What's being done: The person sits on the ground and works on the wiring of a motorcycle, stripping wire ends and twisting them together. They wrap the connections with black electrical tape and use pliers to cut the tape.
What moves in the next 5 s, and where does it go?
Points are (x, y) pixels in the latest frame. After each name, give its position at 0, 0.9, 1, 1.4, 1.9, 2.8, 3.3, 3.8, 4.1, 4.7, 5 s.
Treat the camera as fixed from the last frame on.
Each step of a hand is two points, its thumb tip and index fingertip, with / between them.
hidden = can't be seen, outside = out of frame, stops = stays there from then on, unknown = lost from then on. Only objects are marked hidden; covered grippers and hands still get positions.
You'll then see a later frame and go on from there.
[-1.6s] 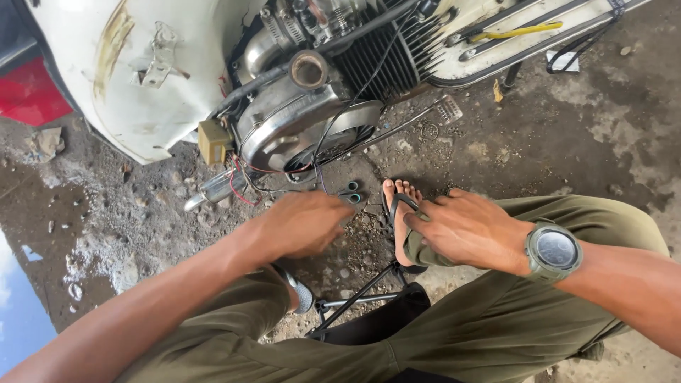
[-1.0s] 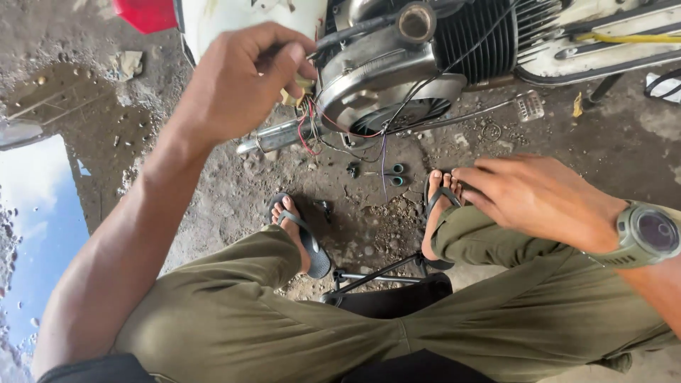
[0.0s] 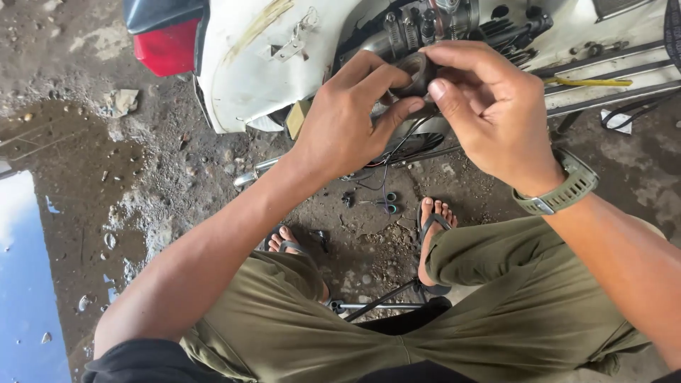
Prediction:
roll of black electrical tape: (413, 77) (413, 84) (412, 86) (414, 90) (414, 92) (407, 97) (407, 100) (408, 104) stops
left hand: (417, 103)/(404, 84) (418, 108)/(402, 96) (418, 110)/(402, 98) (414, 115)/(403, 107) (410, 112)/(401, 108) (405, 119)/(397, 111) (402, 122)/(399, 112) (407, 126)/(403, 116) (403, 126)/(401, 115) stops
right hand: (435, 85)/(430, 55) (432, 93)/(439, 76) (433, 96)/(439, 79) (430, 100)/(440, 86) (431, 108)/(440, 93) (425, 106)/(427, 87) (427, 107)/(432, 88) (426, 112)/(437, 84) (423, 109)/(424, 99) (421, 109)/(424, 87) (428, 102)/(429, 99)

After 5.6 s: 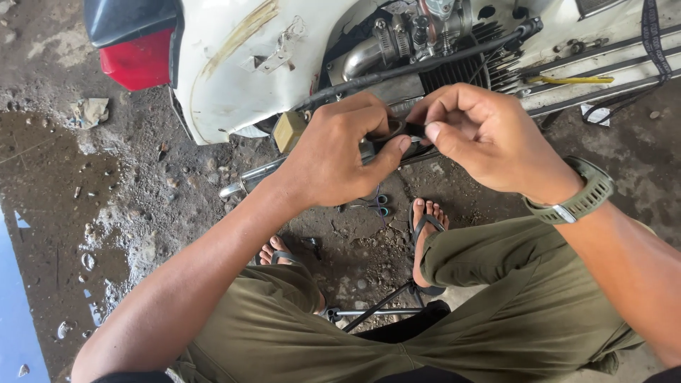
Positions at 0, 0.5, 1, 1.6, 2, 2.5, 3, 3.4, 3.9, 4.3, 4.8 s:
roll of black electrical tape: (385, 132) (373, 139) (363, 129) (366, 157) (372, 170) (384, 187) (382, 137) (381, 93) (395, 90) (384, 86) (390, 86)
strip of black tape: (414, 130) (413, 133) (422, 121) (418, 146) (411, 160) (411, 185) (407, 212) (405, 231) (403, 225) (401, 214) (390, 193)
left hand: (405, 143)/(374, 148) (394, 138)/(361, 152) (387, 128)/(387, 107) (383, 152)/(373, 148) (380, 162)/(374, 163) (395, 182)/(390, 182) (421, 184)/(415, 191) (404, 95)/(415, 81) (423, 91)/(423, 82) (409, 78)/(405, 44) (282, 121)/(290, 122)
right hand: (430, 132)/(432, 136) (431, 134)/(438, 131) (452, 120)/(457, 118) (448, 140)/(452, 139) (433, 159)/(438, 142) (416, 189)/(401, 176) (421, 186)/(427, 201) (409, 236)/(408, 236) (407, 232)/(406, 231) (406, 224)/(394, 207) (396, 190)/(391, 185)

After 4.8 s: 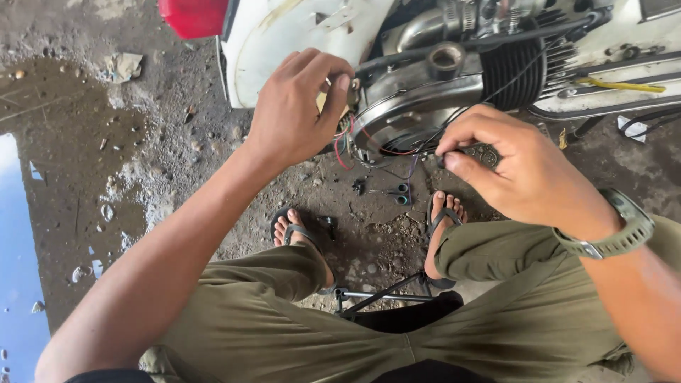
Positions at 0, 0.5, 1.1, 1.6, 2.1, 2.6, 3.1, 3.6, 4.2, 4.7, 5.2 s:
strip of black tape: (442, 162) (370, 203) (370, 185) (371, 163) (344, 173) (345, 166) (348, 166) (350, 164) (352, 166) (342, 161) (353, 167)
bunch of thin colored wires: (344, 144) (343, 136) (341, 140) (332, 137) (333, 139) (330, 140) (331, 139) (334, 141) (336, 142) (334, 141) (341, 140)
left hand: (341, 77)/(348, 80) (329, 166)/(337, 159) (344, 170)/(331, 160) (324, 162)/(317, 160) (318, 158)/(320, 136) (322, 156)/(324, 145) (314, 147)/(314, 123) (330, 163)/(323, 157) (330, 157)/(319, 159) (318, 154)/(320, 156) (340, 163)/(338, 145)
right hand: (449, 159)/(443, 155) (377, 207)/(369, 201) (369, 189)/(369, 182) (374, 165)/(374, 158) (344, 161)/(338, 153) (332, 143)/(330, 149) (341, 145)/(343, 152) (345, 146)/(343, 154) (352, 145)/(344, 151) (345, 173)/(343, 150) (356, 177)/(349, 155)

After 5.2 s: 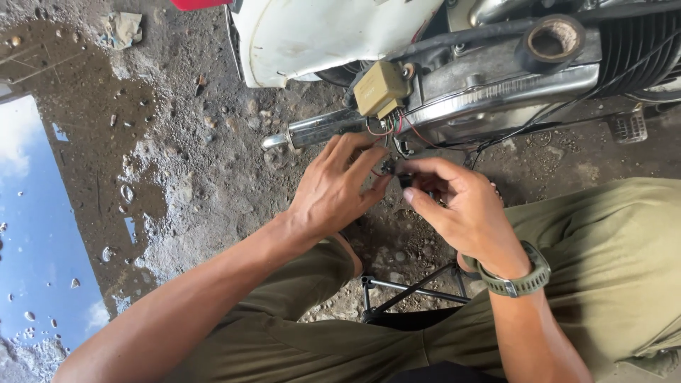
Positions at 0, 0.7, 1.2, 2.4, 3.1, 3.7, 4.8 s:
strip of black tape: (405, 181) (395, 174) (379, 174) (391, 147) (376, 157) (370, 161) (372, 164)
bunch of thin colored wires: (389, 145) (376, 140) (370, 138) (371, 137) (366, 137) (368, 137) (371, 140)
left hand: (387, 173)/(386, 152) (364, 162)/(363, 161) (357, 159)/(360, 155) (358, 157)/(360, 152) (354, 155)/(355, 153) (352, 153)/(357, 152) (357, 155)/(362, 154)
right hand: (408, 193)/(400, 165) (398, 184)/(391, 171) (386, 169)/(378, 164) (379, 145)/(391, 142) (377, 168)/(376, 149) (381, 169)/(391, 154) (375, 161)/(378, 156)

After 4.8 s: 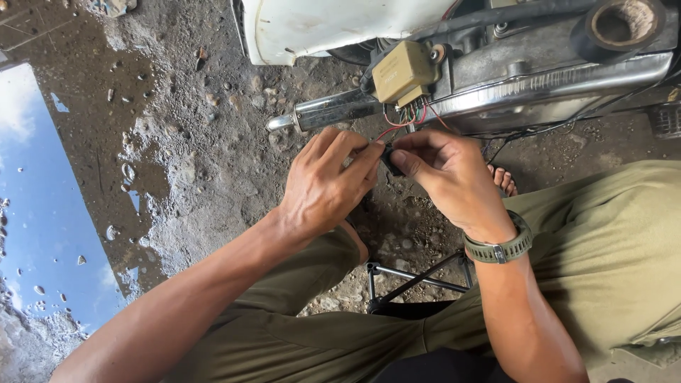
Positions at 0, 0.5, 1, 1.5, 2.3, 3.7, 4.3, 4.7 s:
strip of black tape: (389, 160) (386, 154) (387, 155) (387, 148) (385, 147) (399, 152) (390, 150) (397, 146)
left hand: (374, 151)/(379, 149) (377, 162)/(380, 148) (373, 149)/(376, 150) (378, 150)/(374, 154) (377, 161)/(376, 159) (385, 172)/(376, 176) (378, 165)/(380, 158) (393, 154)/(388, 153)
right hand: (392, 156)/(394, 150) (391, 146)/(390, 144) (391, 155)/(391, 146) (390, 146)/(389, 141) (386, 140)/(384, 134) (377, 151)/(382, 150) (397, 144)/(394, 140) (401, 147)/(399, 141)

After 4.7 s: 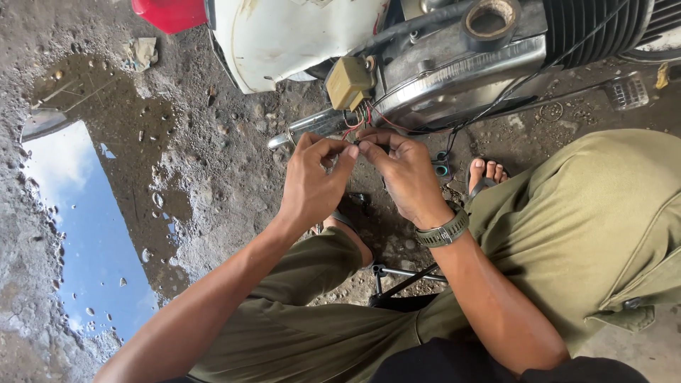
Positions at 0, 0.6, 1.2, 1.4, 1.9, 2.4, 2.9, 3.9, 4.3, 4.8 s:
right hand: (358, 144)/(358, 140) (372, 149)/(368, 148) (358, 146)/(357, 142) (357, 144)/(354, 137) (364, 142)/(356, 142) (363, 141)/(356, 143) (362, 141)/(355, 140) (369, 138)/(367, 143) (361, 143)/(358, 142) (359, 139)/(356, 131)

